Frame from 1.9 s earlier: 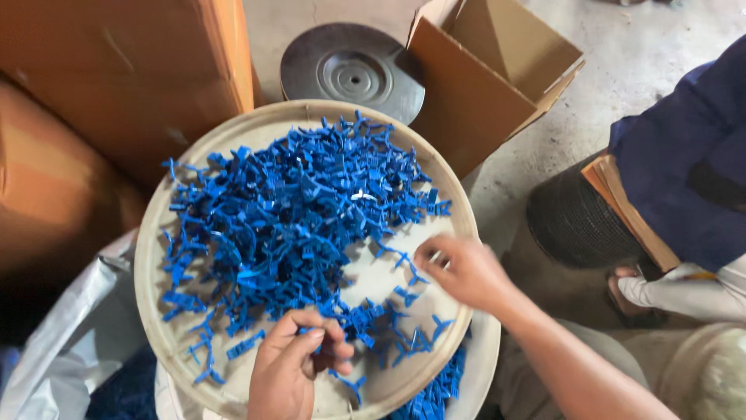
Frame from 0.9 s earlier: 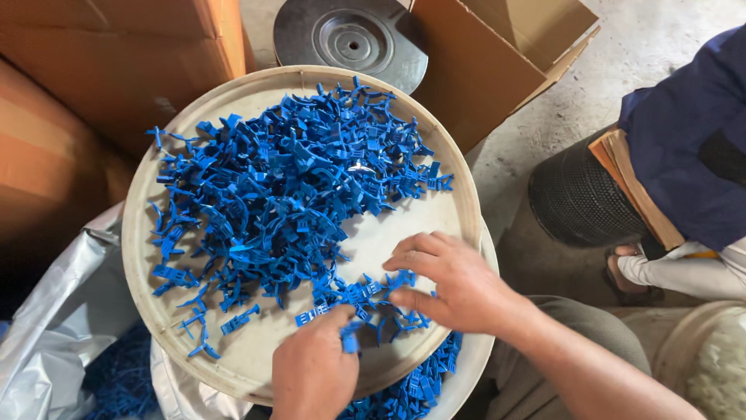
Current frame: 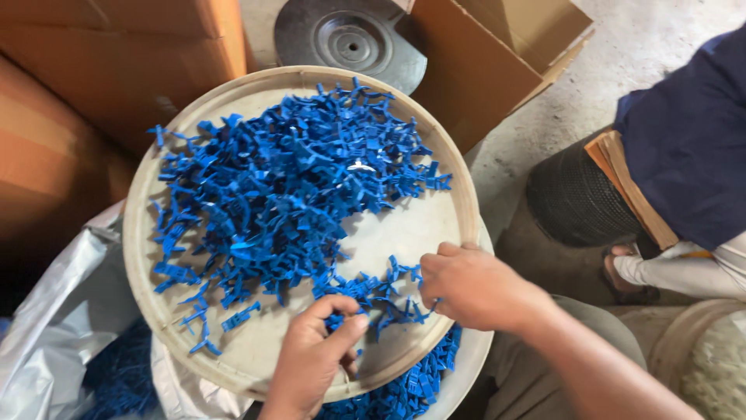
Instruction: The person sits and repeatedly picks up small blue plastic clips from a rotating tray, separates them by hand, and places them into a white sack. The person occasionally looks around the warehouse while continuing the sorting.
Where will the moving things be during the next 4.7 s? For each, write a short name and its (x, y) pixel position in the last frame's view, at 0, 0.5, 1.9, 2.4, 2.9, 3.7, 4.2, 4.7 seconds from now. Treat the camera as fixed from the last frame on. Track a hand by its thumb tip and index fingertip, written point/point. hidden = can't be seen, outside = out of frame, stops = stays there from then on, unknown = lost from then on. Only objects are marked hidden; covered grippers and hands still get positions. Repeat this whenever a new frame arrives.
handful of blue plastic clips: (336, 324) (351, 331) (366, 325) (336, 328) (356, 334) (326, 337) (322, 322) (376, 325)
left hand: (362, 323)/(360, 318) (372, 329)/(377, 326) (390, 326)/(374, 324) (335, 302)/(342, 297) (396, 335)/(384, 317) (332, 320)/(344, 316) (340, 315)/(337, 302) (383, 335)/(378, 331)
right hand: (441, 312)/(436, 308) (407, 326)/(399, 317) (389, 312)/(388, 297) (400, 311)/(404, 303) (411, 301)/(402, 281) (441, 255)/(430, 236) (416, 294)/(405, 281) (395, 327)/(384, 313)

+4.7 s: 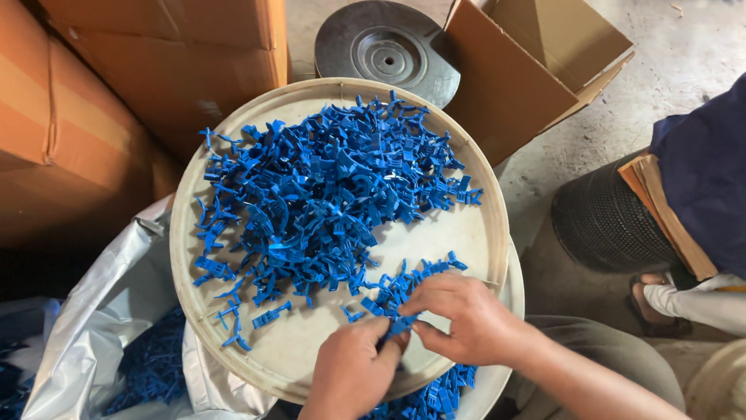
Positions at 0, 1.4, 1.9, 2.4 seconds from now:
handful of blue plastic clips: (394, 329) (352, 328) (373, 319) (381, 329)
left hand: (401, 340)/(395, 335) (363, 307)/(356, 295) (396, 316)/(396, 326) (384, 339)/(374, 339)
right hand: (416, 332)/(406, 318) (415, 315)/(423, 306) (412, 351)/(422, 344) (441, 296)/(428, 255)

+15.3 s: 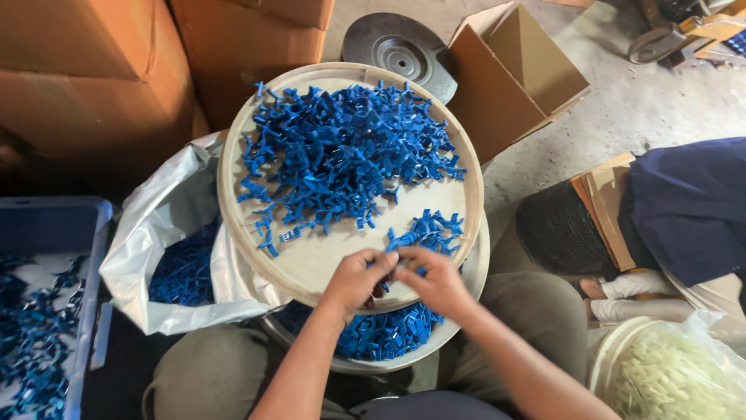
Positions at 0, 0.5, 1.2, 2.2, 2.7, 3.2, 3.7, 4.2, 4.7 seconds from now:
handful of blue plastic clips: (382, 268) (385, 284) (363, 277) hidden hidden (280, 244) (308, 250) (327, 262) (367, 270)
left hand: (387, 258)/(387, 268) (388, 291)/(382, 294) (362, 248)/(370, 251) unknown
right hand: (395, 274)/(394, 258) (394, 287)/(401, 282) (387, 266)/(385, 249) unknown

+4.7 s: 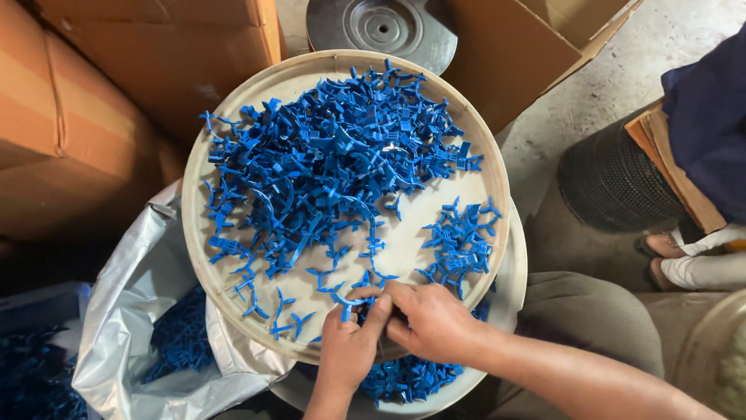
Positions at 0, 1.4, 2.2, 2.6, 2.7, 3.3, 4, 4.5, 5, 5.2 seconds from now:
handful of blue plastic clips: (359, 312) (337, 306) (336, 313) (334, 316) (333, 317) (330, 322) (329, 310) (332, 314) stops
left hand: (387, 300)/(386, 297) (360, 297)/(360, 297) (339, 300)/(343, 292) (388, 232)/(392, 235) (392, 228)/(397, 231) (322, 283)/(333, 296) (314, 286)/(322, 278) (327, 289)/(322, 282) (331, 289)/(334, 284) (333, 290)/(336, 282)
right hand: (391, 316)/(395, 302) (399, 269)/(392, 260) (407, 275)/(391, 263) (412, 295)/(398, 284) (402, 296)/(388, 285) (409, 261)/(400, 252) (392, 302)/(380, 289) (413, 314)/(419, 309) (424, 310)/(427, 301) (421, 306)/(422, 302)

